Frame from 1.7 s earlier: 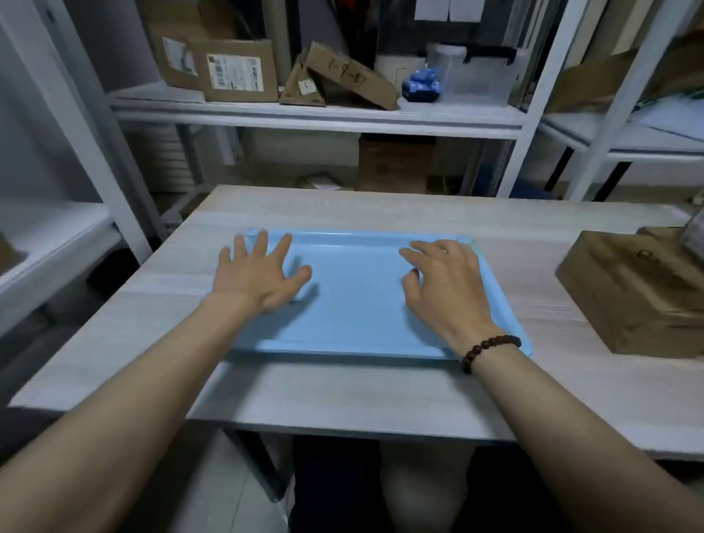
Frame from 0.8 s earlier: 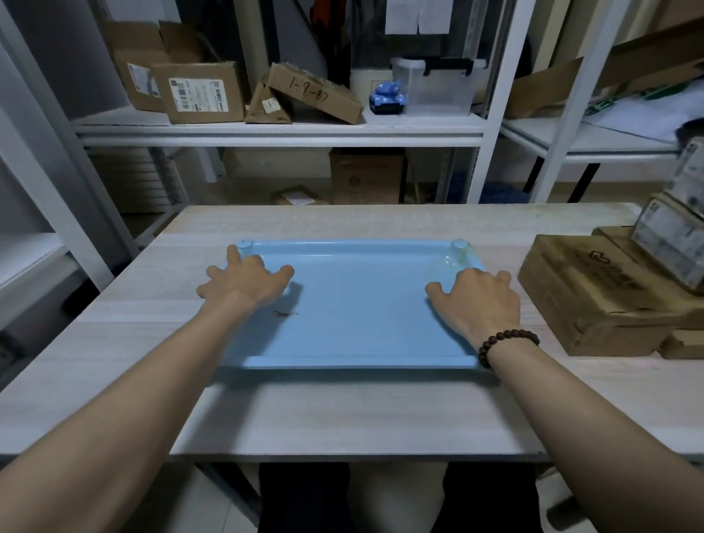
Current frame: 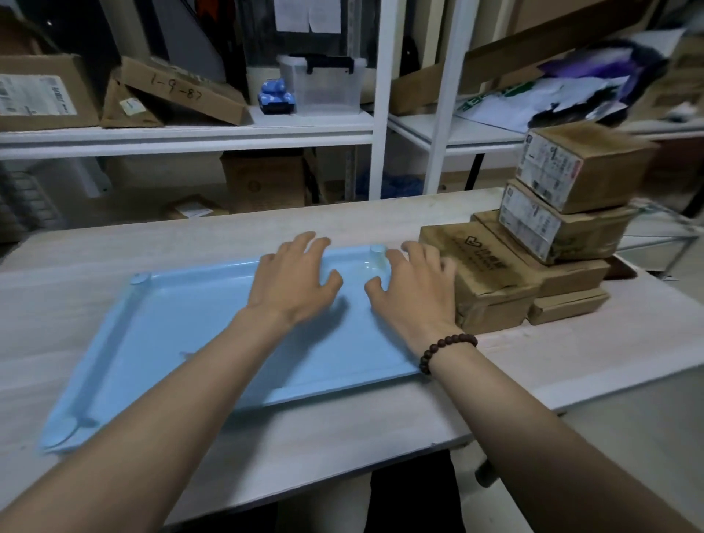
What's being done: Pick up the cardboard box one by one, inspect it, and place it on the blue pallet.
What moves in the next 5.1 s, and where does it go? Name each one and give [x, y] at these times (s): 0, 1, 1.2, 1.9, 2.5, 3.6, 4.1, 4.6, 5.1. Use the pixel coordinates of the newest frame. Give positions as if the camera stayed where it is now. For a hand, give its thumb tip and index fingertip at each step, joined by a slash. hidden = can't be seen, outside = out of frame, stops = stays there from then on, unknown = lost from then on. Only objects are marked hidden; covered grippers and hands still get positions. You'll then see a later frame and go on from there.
SPENNY-printed cardboard box: [484, 275] [429, 223] [376, 202] [287, 239] [291, 238] [272, 262] [278, 240] [284, 241] [279, 251]
left hand: [336, 269]/[325, 236] [424, 205]/[382, 217] [366, 208]/[353, 200] [244, 231]/[261, 225] [244, 239]/[255, 220] [222, 288]/[235, 236] [231, 306]/[219, 215] [231, 298]/[217, 208] [226, 256]/[224, 214]
right hand: [375, 272]/[387, 252] [414, 240]/[468, 187] [377, 212]/[427, 176] [302, 234]/[305, 215] [305, 233]/[313, 211] [284, 281]/[295, 223] [297, 294]/[295, 207] [301, 289]/[300, 205] [287, 267]/[287, 230]

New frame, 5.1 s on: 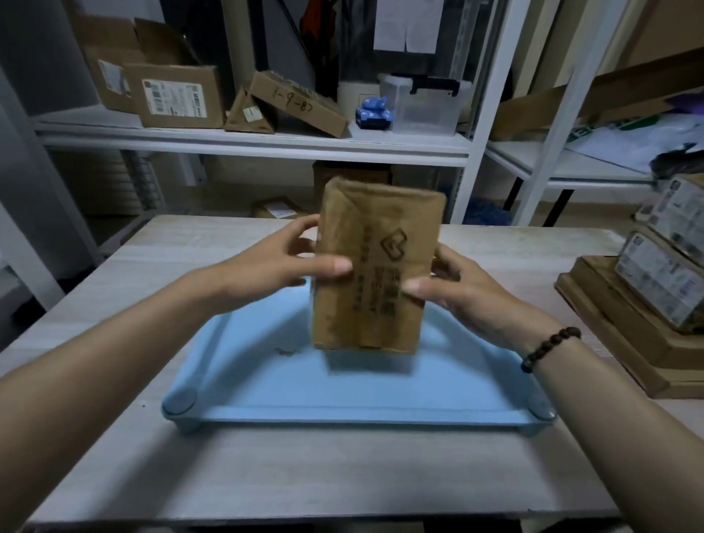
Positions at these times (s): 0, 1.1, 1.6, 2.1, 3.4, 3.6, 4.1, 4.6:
SPENNY-printed cardboard box: [376, 267] [386, 269] [388, 268] [383, 271] [329, 251] [330, 251] [380, 247] [359, 250]
left hand: [351, 270]/[344, 226] [338, 211]/[344, 257] [324, 223]/[333, 249] [334, 227]/[344, 258] [297, 232]/[343, 269] [305, 232]/[349, 282] [283, 192]/[352, 237] [346, 283]/[335, 248]
right hand: [401, 288]/[397, 249] [434, 244]/[387, 265] [426, 249]/[379, 265] [431, 248]/[385, 266] [401, 237]/[397, 255] [402, 238]/[387, 248] [424, 253]/[395, 271] [413, 259]/[386, 280]

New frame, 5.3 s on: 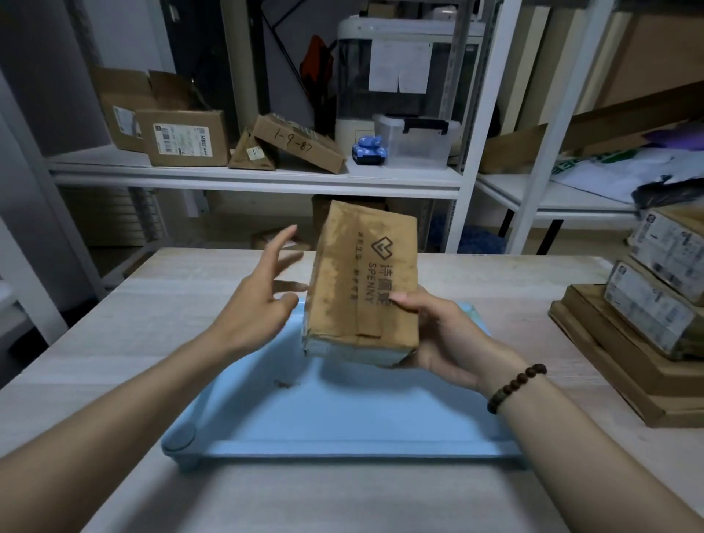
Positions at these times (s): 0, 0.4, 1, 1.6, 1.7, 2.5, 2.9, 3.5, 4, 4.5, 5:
SPENNY-printed cardboard box: [363, 282] [362, 310] [353, 279] [376, 316] [374, 331] [358, 286] [354, 295] [312, 339] [253, 345] [252, 336] [252, 336]
small cardboard box with red-marked label: [673, 247] [673, 247] [673, 247] [673, 247] [673, 247] [673, 247] [673, 247] [673, 247] [673, 247] [673, 247] outside
left hand: [308, 291]/[305, 225] [324, 344]/[335, 273] [330, 331]/[326, 285] [318, 290]/[313, 267] [321, 305]/[317, 275] [301, 328]/[315, 281] [307, 354]/[316, 298] [269, 279]/[289, 294] [362, 263]/[361, 246] [521, 252]/[518, 230] outside/[700, 212]
right hand: [388, 300]/[372, 289] [384, 367]/[382, 280] [384, 325]/[401, 270] [416, 277]/[399, 274] [414, 280]/[396, 274] [389, 336]/[376, 269] [394, 329]/[382, 261] [345, 312]/[332, 340] [311, 341]/[303, 361] [514, 276]/[504, 258] outside

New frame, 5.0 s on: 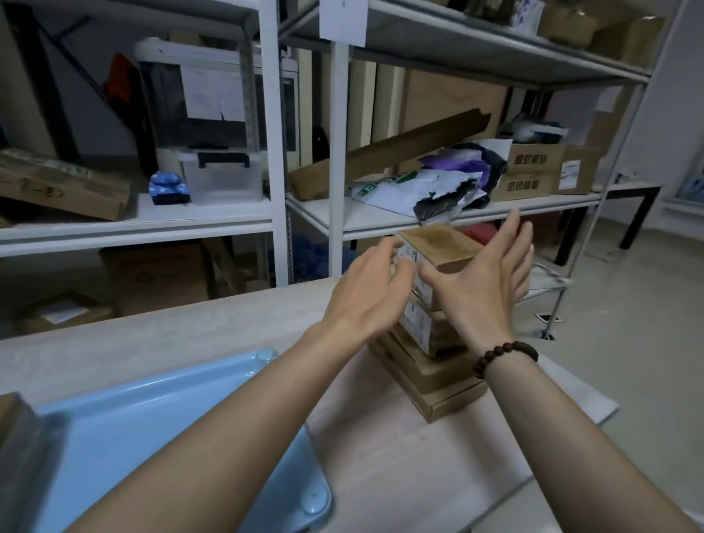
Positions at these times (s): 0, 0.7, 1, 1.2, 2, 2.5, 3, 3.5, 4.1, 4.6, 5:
small cardboard box with red-marked label: [442, 262] [244, 267] [70, 397] [28, 429] outside outside outside outside outside outside outside
left hand: [409, 253]/[406, 238] [300, 283]/[298, 260] [202, 374]/[222, 313] [165, 418]/[181, 324] [151, 403]/[162, 289] [152, 406]/[148, 308] [170, 396]/[159, 295] [187, 417]/[166, 294] [163, 428]/[132, 298] [152, 412]/[142, 300] [150, 415]/[141, 301]
right hand: [417, 262]/[513, 211] [329, 280]/[369, 237] [254, 351]/[268, 298] [237, 402]/[222, 332] [172, 389]/[257, 307] [242, 327]/[221, 333] [173, 340]/[198, 326] [132, 387]/[193, 336] [209, 357]/[216, 345] [211, 359]/[216, 347] [202, 364]/[211, 350]

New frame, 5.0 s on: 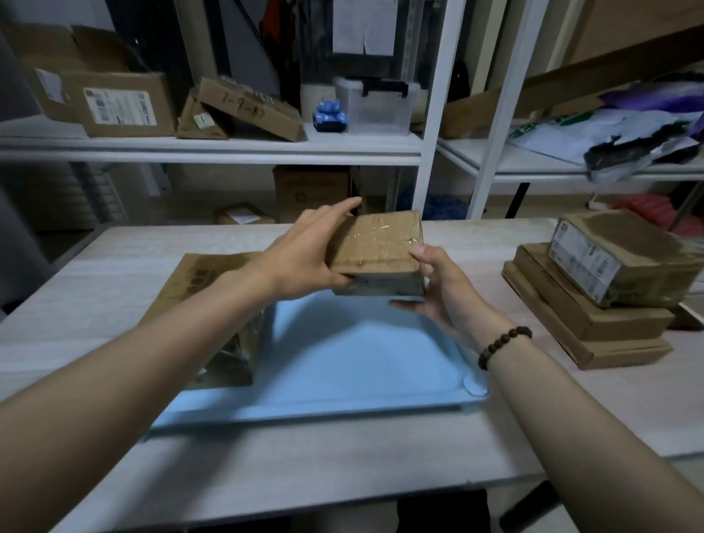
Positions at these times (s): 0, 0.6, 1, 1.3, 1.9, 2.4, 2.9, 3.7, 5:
small cardboard box with red-marked label: [377, 253] [384, 231] [364, 241] [374, 249] [381, 245] [379, 252] [382, 260] [351, 248] [200, 257]
left hand: [356, 283]/[357, 194] [364, 207]/[371, 234] [355, 248]/[353, 228] [353, 281]/[343, 193] [347, 232]/[324, 184] [345, 277]/[348, 235] [337, 298]/[343, 230] [321, 218]/[317, 218] [304, 200]/[309, 161]
right hand: [408, 250]/[393, 249] [369, 277]/[426, 216] [391, 240]/[386, 238] [436, 216]/[388, 243] [398, 253]/[392, 249] [384, 285]/[380, 247] [372, 296]/[395, 220] [367, 241]/[357, 255] [320, 215]/[323, 185]

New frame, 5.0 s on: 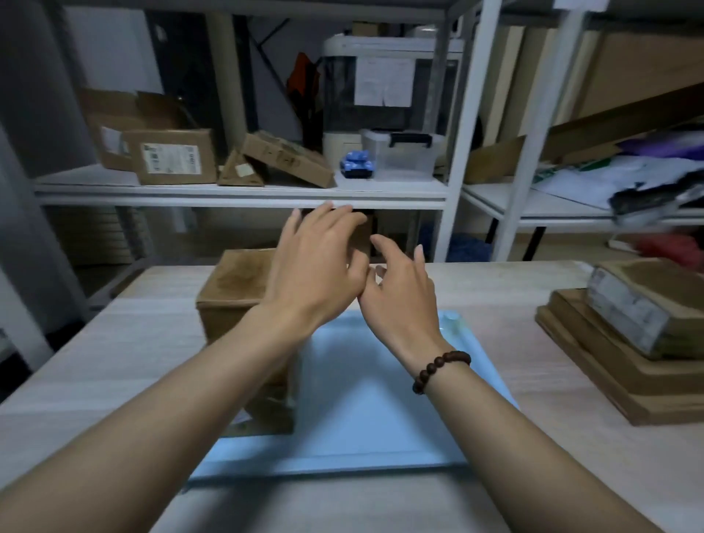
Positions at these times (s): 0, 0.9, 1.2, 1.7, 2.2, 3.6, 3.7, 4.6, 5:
stained AMALISA cardboard box: [648, 307] [671, 302] [536, 258] [481, 301] [470, 313] [494, 279] [491, 281] [476, 297] [469, 286]
left hand: [356, 252]/[360, 216] [526, 299]/[517, 234] [546, 253]/[491, 252] [473, 307]/[458, 279] [453, 347]/[448, 278] [470, 319]/[446, 226] [467, 321]/[456, 236] [468, 334]/[509, 237] [462, 246]/[434, 204]
right hand: [368, 266]/[369, 237] [640, 313]/outside [531, 314]/[602, 249] [508, 324]/[489, 297] [505, 361]/[489, 295] [553, 288]/[507, 272] [550, 288]/[502, 275] [448, 298]/[498, 267] [502, 275]/[491, 284]

